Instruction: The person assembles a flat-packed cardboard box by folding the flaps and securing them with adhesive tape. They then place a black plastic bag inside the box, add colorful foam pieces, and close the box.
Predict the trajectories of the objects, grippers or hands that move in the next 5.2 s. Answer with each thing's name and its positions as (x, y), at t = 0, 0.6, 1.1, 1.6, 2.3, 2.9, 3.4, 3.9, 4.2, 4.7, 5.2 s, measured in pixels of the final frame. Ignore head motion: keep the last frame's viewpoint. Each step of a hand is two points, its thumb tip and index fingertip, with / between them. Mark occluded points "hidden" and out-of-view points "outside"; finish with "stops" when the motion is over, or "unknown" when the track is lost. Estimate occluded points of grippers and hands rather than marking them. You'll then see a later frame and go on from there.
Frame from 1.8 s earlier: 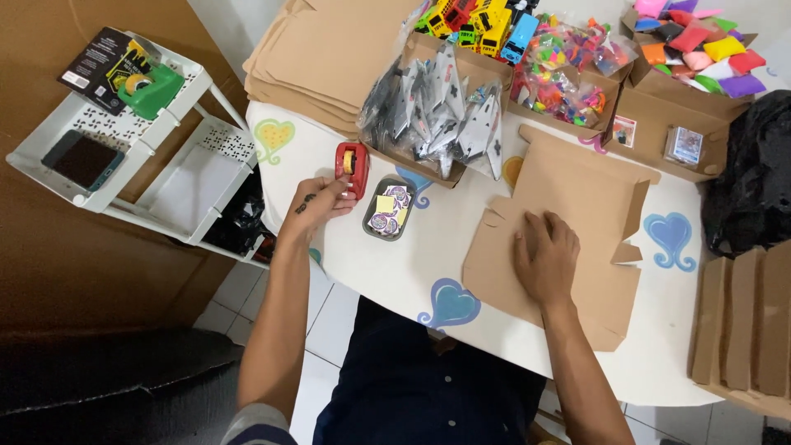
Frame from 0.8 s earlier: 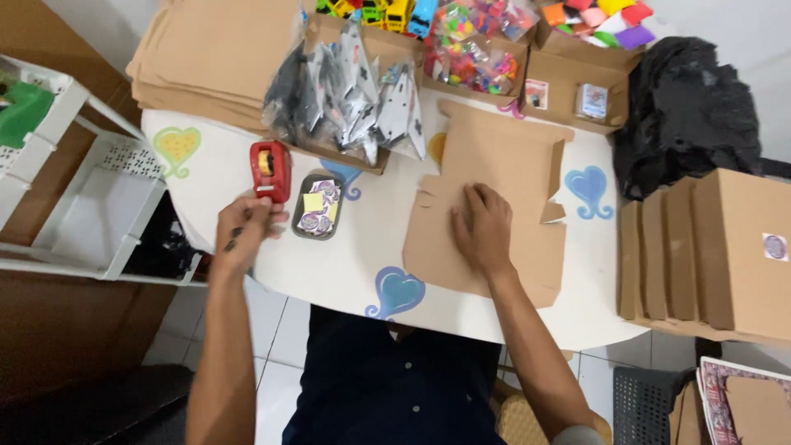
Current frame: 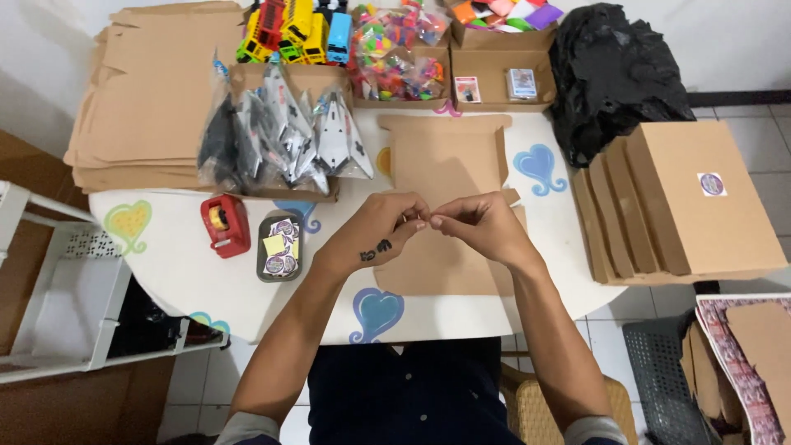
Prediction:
small strip of clear tape: (428, 221) (425, 194) (417, 195) stops
left hand: (418, 221)/(423, 226) (410, 195)/(417, 205) (406, 195)/(409, 203) (399, 194)/(404, 202) (401, 191)/(405, 199) (402, 193)/(405, 200) (400, 195)/(404, 205) (397, 195)/(400, 204) (397, 189)/(401, 204) stops
right hand: (433, 223)/(427, 215) (442, 199)/(437, 195) (433, 198)/(430, 199) (432, 196)/(431, 198) (431, 197)/(427, 199) stops

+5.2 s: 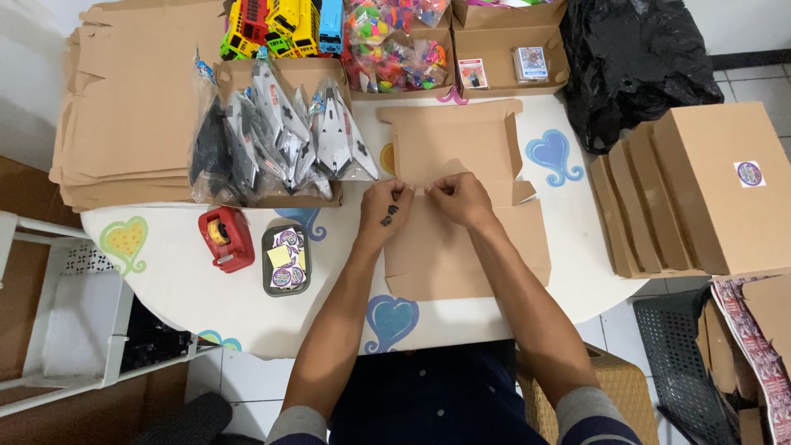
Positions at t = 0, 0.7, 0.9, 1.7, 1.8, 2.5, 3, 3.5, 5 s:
left hand: (407, 191)/(412, 196) (412, 187)/(408, 195) (412, 186)/(408, 195) (405, 189)/(403, 196) (406, 193)/(405, 188) (420, 204)/(423, 189) (359, 247)/(364, 223) (205, 252)/(222, 257) (227, 262)/(239, 264)
right hand: (434, 191)/(431, 191) (426, 189)/(432, 191) (425, 189)/(433, 190) (437, 188)/(441, 186) (436, 193)/(428, 183) (443, 204)/(437, 194) (439, 207)/(435, 189) stops

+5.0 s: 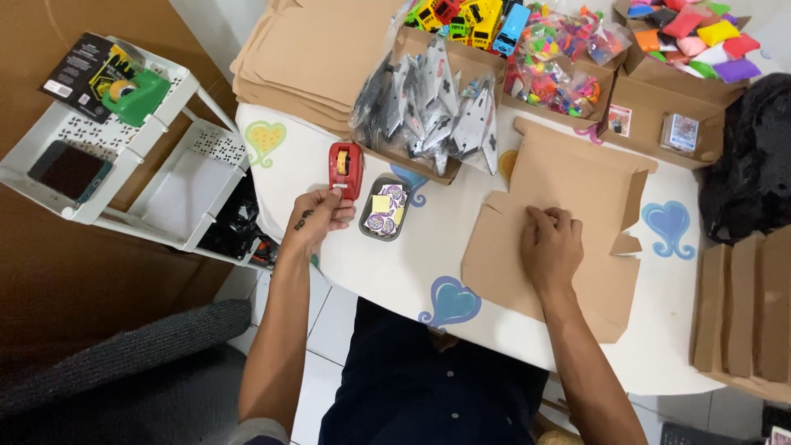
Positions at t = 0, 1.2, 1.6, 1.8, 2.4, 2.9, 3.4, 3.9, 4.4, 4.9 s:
small strip of clear tape: (339, 188) (581, 237) (611, 207) (619, 194) (611, 224) (609, 222) (629, 227) (622, 229) (602, 224) (599, 227)
left hand: (340, 189)/(344, 197) (566, 236)/(566, 235) (613, 201)/(634, 185) (623, 192)/(647, 175) (585, 230)/(599, 214) (587, 236)/(602, 207) (587, 236)/(604, 217) (580, 243)/(596, 234) (582, 242)/(585, 220) (582, 243)/(586, 219)
right hand: (537, 221)/(533, 211) (600, 237)/(590, 237) (621, 215)/(616, 210) (627, 200)/(619, 195) (624, 223)/(617, 224) (613, 229)/(610, 228) (639, 229)/(631, 227) (635, 235)/(627, 234) (607, 237)/(601, 234) (607, 236)/(601, 236)

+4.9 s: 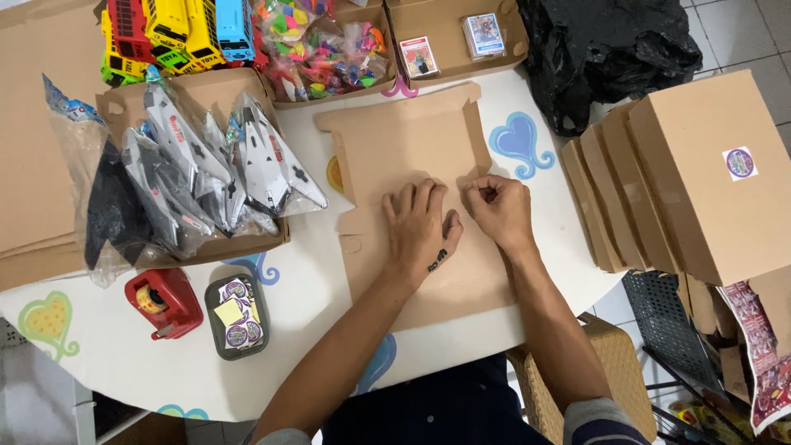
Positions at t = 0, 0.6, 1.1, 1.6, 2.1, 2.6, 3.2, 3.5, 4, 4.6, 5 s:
left hand: (453, 218)/(444, 192) (451, 218)/(453, 192) (451, 219)/(455, 194) (453, 218)/(449, 196) (453, 220)/(440, 177) (456, 222)/(441, 178) (455, 222)/(440, 178) (455, 223)/(441, 179) (457, 225)/(442, 180) (476, 209)/(486, 181) (480, 198)/(493, 176)
right hand: (474, 191)/(469, 193) (475, 193)/(470, 195) (467, 188)/(472, 195) (467, 190)/(478, 189) (462, 207)/(456, 194) (475, 208)/(469, 198) (487, 145)/(488, 145) (497, 139)/(494, 143) (513, 183)/(515, 179) (501, 229)/(504, 223) (470, 266)/(490, 230)

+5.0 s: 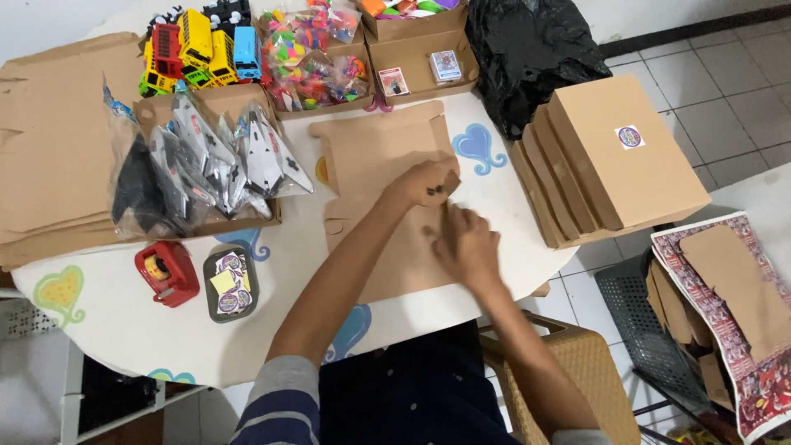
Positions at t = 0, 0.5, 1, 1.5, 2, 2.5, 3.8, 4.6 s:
brown die-cut cardboard box: (395, 201) (394, 200) (392, 202) (399, 203) (398, 205) (397, 208) (399, 213) (412, 204)
left hand: (447, 192)/(458, 175) (433, 225)/(447, 206) (418, 213)/(420, 185) (456, 186)/(447, 185) (461, 180)/(452, 190) (436, 215)/(437, 221) (464, 201)/(464, 201) (462, 210)/(466, 217)
right hand: (435, 239)/(452, 211) (405, 278)/(436, 241) (430, 260)/(457, 216) (467, 222)/(464, 221) (475, 225)/(470, 232) (466, 213)/(467, 213) (469, 201)/(468, 203) (470, 212)/(470, 215)

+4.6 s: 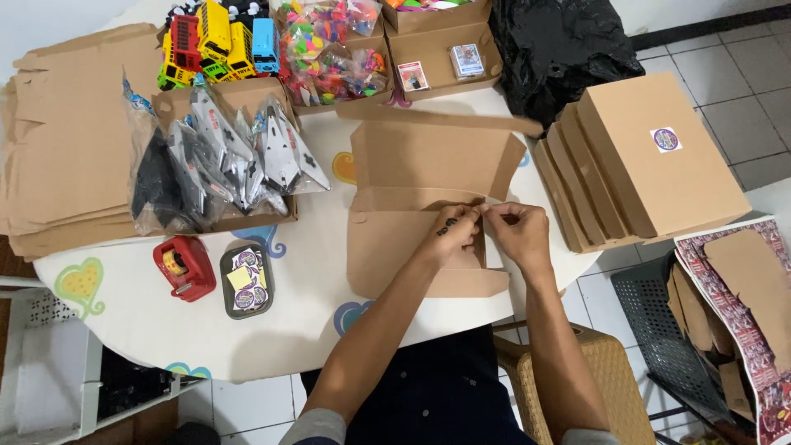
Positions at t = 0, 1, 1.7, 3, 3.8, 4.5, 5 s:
left hand: (478, 207)/(482, 214) (355, 214)/(348, 202) (348, 217)/(350, 204) (358, 223)/(355, 213) stops
right hand: (487, 210)/(486, 213) (473, 193)/(482, 193) (361, 197)/(367, 192) (377, 221)/(370, 222) (372, 221)/(366, 220) (367, 218)/(360, 218) (357, 221)/(356, 220)

